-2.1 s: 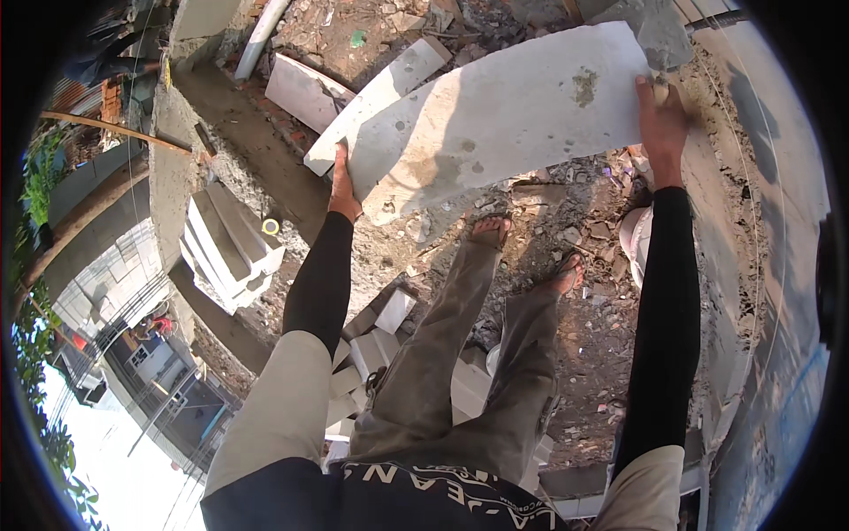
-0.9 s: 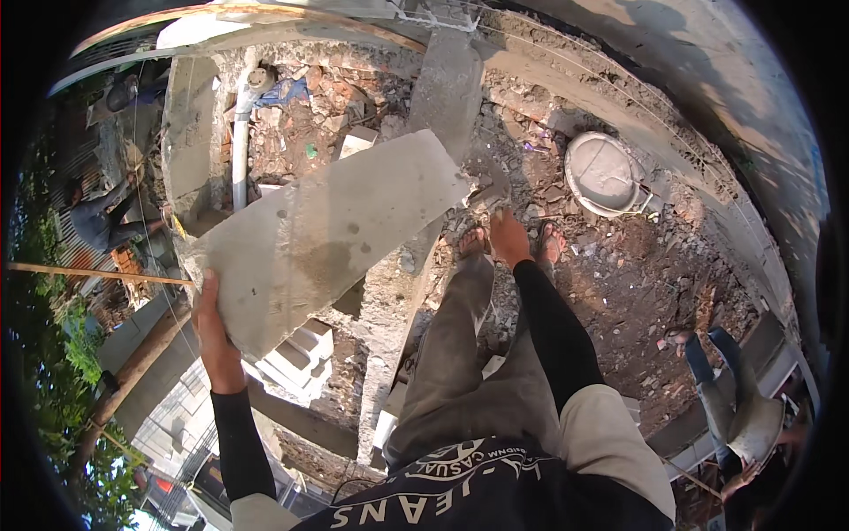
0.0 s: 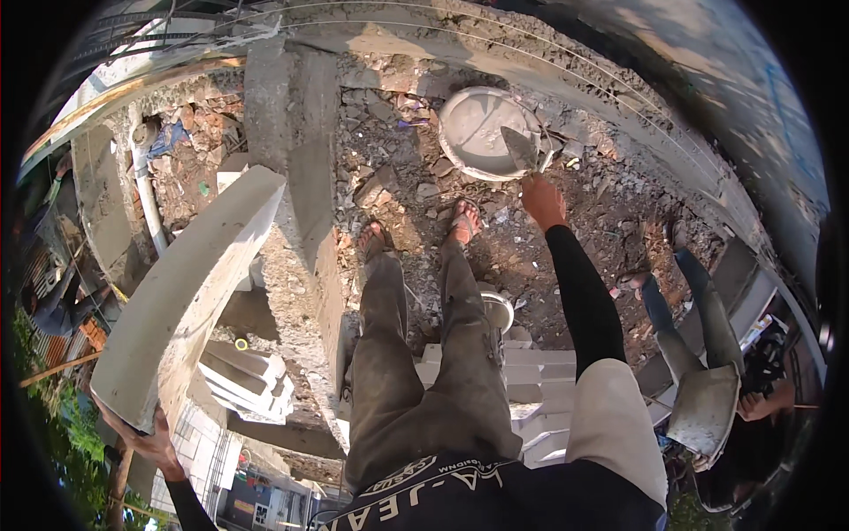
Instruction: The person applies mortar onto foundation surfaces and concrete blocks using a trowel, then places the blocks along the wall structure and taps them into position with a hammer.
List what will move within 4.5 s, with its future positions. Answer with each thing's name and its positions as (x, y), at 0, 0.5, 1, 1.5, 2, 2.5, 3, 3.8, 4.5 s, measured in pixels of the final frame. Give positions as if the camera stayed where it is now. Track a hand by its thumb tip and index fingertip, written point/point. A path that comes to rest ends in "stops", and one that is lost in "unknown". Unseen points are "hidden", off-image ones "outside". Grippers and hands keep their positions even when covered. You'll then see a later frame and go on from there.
large white concrete block: (186, 292) (194, 287) (192, 298) (166, 321) (144, 338) (142, 340) (180, 294) (192, 287) (156, 320)
wooden-handled trowel: (524, 154) (542, 155) (493, 152) (317, 196) (202, 288) (180, 297) (453, 152) (497, 150) (219, 304)
left hand: (154, 408)/(95, 395) (151, 416)/(110, 420) (152, 429)/(113, 437) (165, 382)/(96, 369) (165, 377)/(96, 358) (162, 378)/(90, 361) (144, 392)/(91, 380) (145, 410)/(111, 412) (164, 383)/(94, 365)
right hand: (523, 180)/(533, 181) (536, 185)/(545, 183) (500, 176)/(496, 184) (356, 250)/(351, 229) (238, 332)/(223, 308) (227, 334)/(214, 308) (458, 199)/(468, 187) (504, 184)/(498, 187) (256, 342)/(246, 317)

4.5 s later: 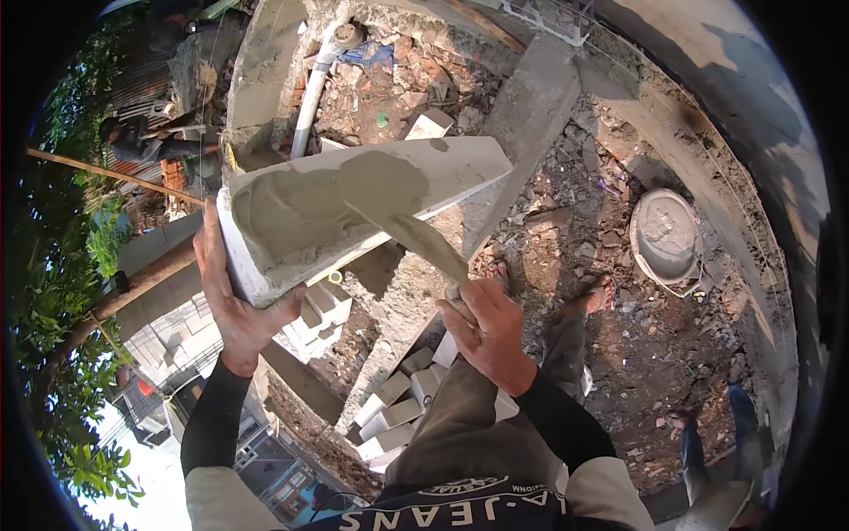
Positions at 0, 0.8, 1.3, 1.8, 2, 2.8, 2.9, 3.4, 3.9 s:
large white concrete block: (352, 210) (346, 212) (348, 209) (368, 194) (339, 198) (356, 204) (364, 204) (358, 206) (341, 203)
wooden-handled trowel: (424, 242) (414, 192) (436, 179) (623, 234) (679, 259) (561, 188) (520, 175) (458, 179) (451, 184)
left hand: (302, 283)/(212, 201) (299, 282)/(211, 197) (299, 281)/(211, 199) (252, 276)/(183, 221) (197, 277)/(165, 256) (272, 287)/(184, 225) (285, 279)/(193, 211) (294, 277)/(197, 203) (320, 276)/(227, 185)
right hand: (442, 303)/(453, 273) (413, 291)/(426, 252) (451, 245)/(462, 211) (605, 277)/(615, 270) (665, 270)/(665, 277) (569, 242)/(574, 226) (531, 223)/(539, 206) (475, 253)/(485, 229) (450, 262)/(465, 230)

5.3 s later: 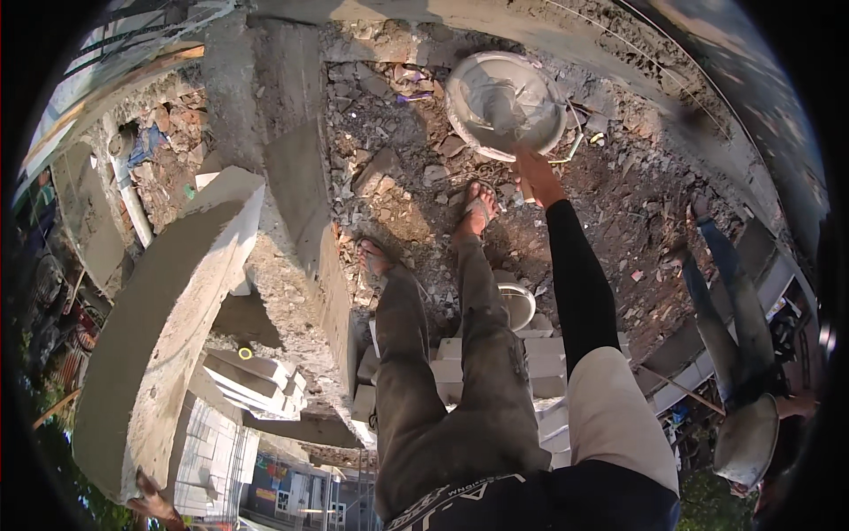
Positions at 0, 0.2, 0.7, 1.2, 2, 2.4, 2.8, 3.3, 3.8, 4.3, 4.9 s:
large white concrete block: (166, 325) (161, 322) (158, 339) (159, 342) (136, 371) (139, 377) (150, 340) (140, 327) (129, 365) (79, 300) (92, 265)
wooden-handled trowel: (511, 126) (522, 131) (289, 162) (262, 161) (215, 293) (165, 293) (400, 215) (546, 133) (521, 146) stops
left hand: (136, 471)/(119, 466) (141, 466)/(117, 466) (149, 467)/(115, 471) (150, 461)/(120, 456) (146, 462)/(90, 458) (147, 463)/(88, 457) (136, 461)/(85, 451) (102, 440)/(60, 422) (78, 389)/(49, 382) unknown
right hand: (516, 143)/(509, 149) (529, 166)/(520, 170) (335, 203)/(338, 182) (294, 200)/(304, 179) (277, 328)/(267, 293) (237, 328)/(225, 294) (424, 277)/(430, 246) (537, 174)/(547, 157) (248, 375)/(228, 321) (170, 338)/(177, 270) (163, 309)/(147, 250)

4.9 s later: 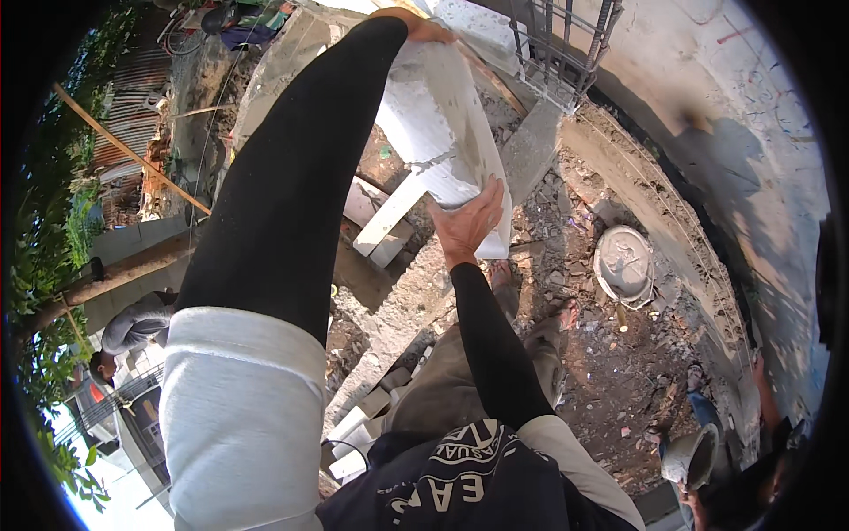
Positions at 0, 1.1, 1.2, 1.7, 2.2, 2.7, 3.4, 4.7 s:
large white concrete block: (438, 133) (491, 203) (492, 208) (500, 211) (604, 289) (732, 225) (661, 166) (657, 168)
left hand: (460, 44)/(435, 28) (410, 193)/(433, 144) (416, 196)/(443, 153) (414, 198)/(443, 161) (537, 282)/(573, 220) (486, 299)/(451, 267) (418, 411)/(391, 401) (475, 370)/(457, 354)
right hand: (432, 204)/(490, 176) (500, 232)/(509, 184) (504, 239)/(512, 189) (516, 249)/(528, 207) (644, 350)/(657, 289) (758, 286)/(779, 236) (684, 198)/(697, 158) (679, 202)/(693, 165)

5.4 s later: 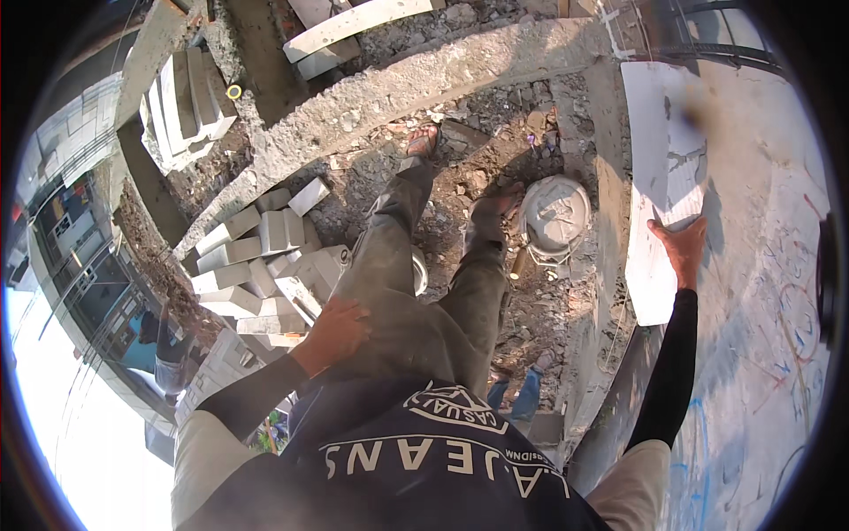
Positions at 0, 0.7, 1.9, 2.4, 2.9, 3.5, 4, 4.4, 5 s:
large white concrete block: (663, 186) (659, 174) (656, 227) (688, 164) (683, 180) (659, 197) (656, 189) (654, 195) (660, 186)
red-handled hammer: (302, 309) (302, 309) (302, 309) (302, 309) (293, 311) (320, 318) (622, 305) (636, 283) (630, 284)
left hand: (363, 342)/(365, 333) (338, 327)/(341, 318) (662, 138)/(703, 167) (684, 110)/(724, 140) (679, 139)/(723, 160) (658, 135)/(712, 158) (645, 150)/(696, 174) (642, 150)/(694, 177) (667, 182)/(695, 137)
right hand: (653, 221)/(691, 220) (651, 221)/(698, 214) (661, 182)/(698, 205) (337, 300)/(331, 297) (289, 296)/(282, 289) (309, 306)/(297, 299) (575, 332)/(572, 332) (605, 316)/(605, 323) (608, 324)/(610, 328)

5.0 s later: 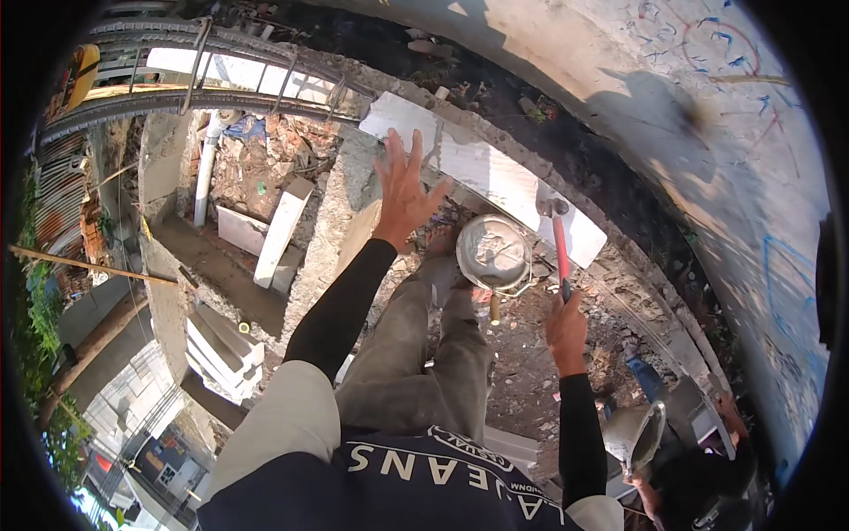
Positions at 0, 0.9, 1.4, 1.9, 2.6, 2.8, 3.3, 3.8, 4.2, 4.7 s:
red-handled hammer: (560, 247) (590, 235) (544, 112) (529, 120) (610, 215) (612, 207) (563, 121) (482, 110) (459, 82) (425, 103)
left hand: (449, 175)/(421, 130) (526, 198)/(541, 169) (539, 192)/(549, 165) (538, 193)/(550, 166) (518, 193)/(536, 166) (523, 194)/(542, 167) (528, 198)/(545, 169) (531, 194)/(543, 168) (529, 198)/(539, 170) (531, 191)/(532, 170)
right hand: (558, 297)/(569, 297) (594, 282)/(597, 288) (560, 126)/(569, 137) (545, 131)/(553, 139) (620, 223)/(620, 224) (621, 217)/(622, 218) (582, 141)/(583, 143) (502, 125)/(506, 122) (503, 123)/(508, 102) (477, 152)/(479, 129)

